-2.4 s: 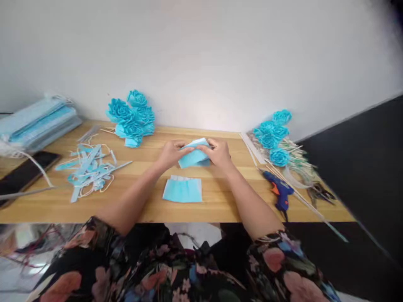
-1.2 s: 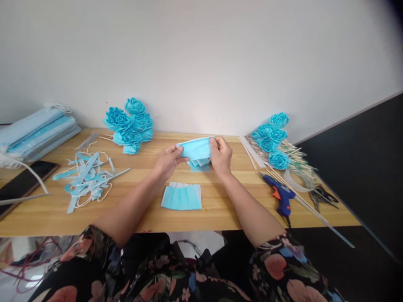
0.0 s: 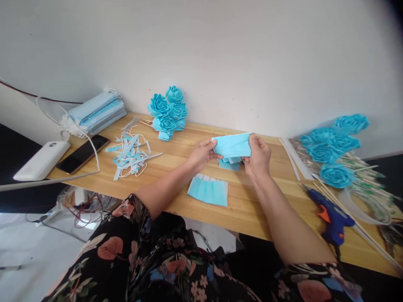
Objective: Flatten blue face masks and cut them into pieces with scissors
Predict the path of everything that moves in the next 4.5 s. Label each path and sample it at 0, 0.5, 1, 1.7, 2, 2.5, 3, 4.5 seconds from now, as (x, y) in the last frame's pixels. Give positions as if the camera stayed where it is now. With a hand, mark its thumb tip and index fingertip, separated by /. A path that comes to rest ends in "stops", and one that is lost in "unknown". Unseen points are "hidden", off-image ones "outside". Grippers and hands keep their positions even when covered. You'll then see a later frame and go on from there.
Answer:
left hand: (218, 139)/(220, 143) (218, 139)/(217, 144) (220, 138)/(218, 143) (221, 138)/(217, 144) (222, 138)/(218, 145) (220, 138)/(216, 145) (217, 138)/(215, 145) (230, 150)/(230, 151)
right hand: (253, 131)/(249, 143) (252, 135)/(247, 143) (253, 135)/(246, 142) (253, 135)/(246, 141) (252, 135)/(246, 141) (252, 135)/(246, 141) (253, 135)/(247, 142) (225, 148)/(232, 127)

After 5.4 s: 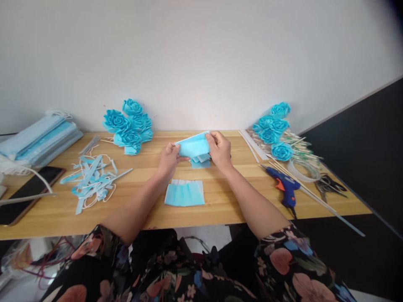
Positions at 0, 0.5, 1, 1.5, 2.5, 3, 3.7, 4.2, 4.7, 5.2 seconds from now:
right hand: (208, 134)/(208, 141) (208, 134)/(209, 140) (210, 133)/(209, 139) (210, 133)/(209, 138) (210, 134)/(210, 138) (211, 133)/(209, 138) (202, 138)/(204, 129) (202, 138)/(204, 141) (208, 134)/(217, 147) (209, 134)/(215, 146)

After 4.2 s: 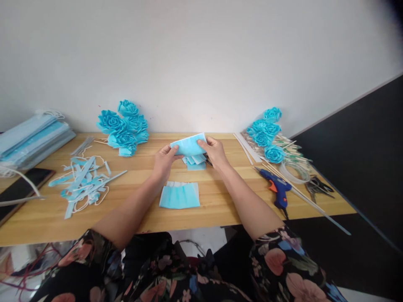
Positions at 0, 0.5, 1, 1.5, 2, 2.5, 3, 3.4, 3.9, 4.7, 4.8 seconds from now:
blue face mask piece: (189, 145) (189, 147) (190, 148) (193, 150) (187, 155) (184, 150) (188, 154) (189, 147) stops
left hand: (180, 145)/(181, 146) (180, 145)/(180, 147) (180, 146)/(180, 148) (190, 153)/(189, 148) (193, 158)/(192, 153) (188, 152)/(187, 147) (192, 156)/(188, 157) (180, 144)/(181, 146) (183, 146)/(182, 153) (180, 145)/(183, 150) (180, 145)/(183, 150)
right hand: (198, 140)/(200, 143) (204, 136)/(212, 149) (204, 136)/(210, 148) (204, 138)/(210, 150) (195, 143)/(203, 154) (203, 136)/(191, 142) (193, 144)/(196, 150) (202, 137)/(207, 147) stops

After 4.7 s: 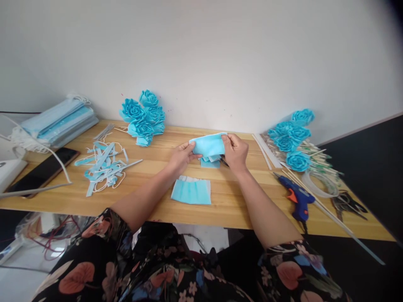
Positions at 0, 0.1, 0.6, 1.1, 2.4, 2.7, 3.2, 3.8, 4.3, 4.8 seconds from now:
blue face mask piece: (208, 145) (209, 145) (208, 144) (216, 142) (202, 162) (203, 159) (209, 153) (214, 144) (211, 147) (209, 146)
left hand: (197, 140)/(199, 145) (197, 140)/(199, 145) (196, 140)/(197, 145) (191, 138)/(194, 143) (208, 150)/(202, 151) (206, 148)/(201, 151) (208, 152)/(203, 154) (200, 140)/(198, 138) (204, 147)/(200, 149) (199, 144)/(192, 148)
right hand: (223, 135)/(224, 144) (223, 135)/(224, 145) (224, 135)/(225, 144) (230, 133)/(232, 144) (207, 146)/(217, 155) (212, 142)/(213, 152) (219, 136)/(220, 144) (232, 130)/(230, 140) (227, 133)/(225, 142) (225, 134)/(225, 143)

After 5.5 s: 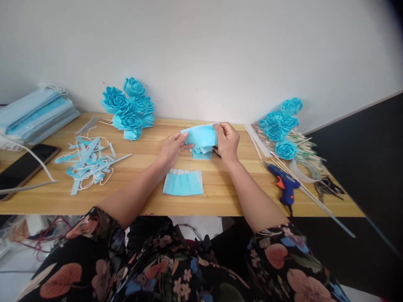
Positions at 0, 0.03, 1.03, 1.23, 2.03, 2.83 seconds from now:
blue face mask piece: (201, 136) (201, 136) (201, 135) (201, 135) (205, 144) (202, 138)
left hand: (189, 132)/(187, 138) (189, 132)/(187, 139) (192, 135)/(188, 139) (192, 135)/(191, 136) (206, 147)/(202, 150) (191, 135)/(190, 140)

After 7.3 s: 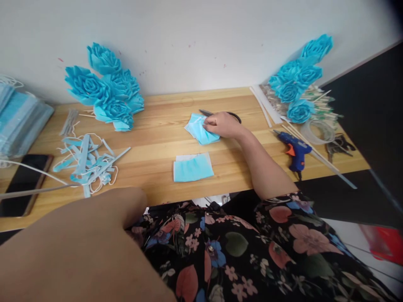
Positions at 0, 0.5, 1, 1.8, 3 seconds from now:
blue face mask piece: (201, 128) (222, 111) (217, 114) (208, 119) (208, 115)
right hand: (203, 126)/(211, 130) (242, 85)/(229, 100) unknown

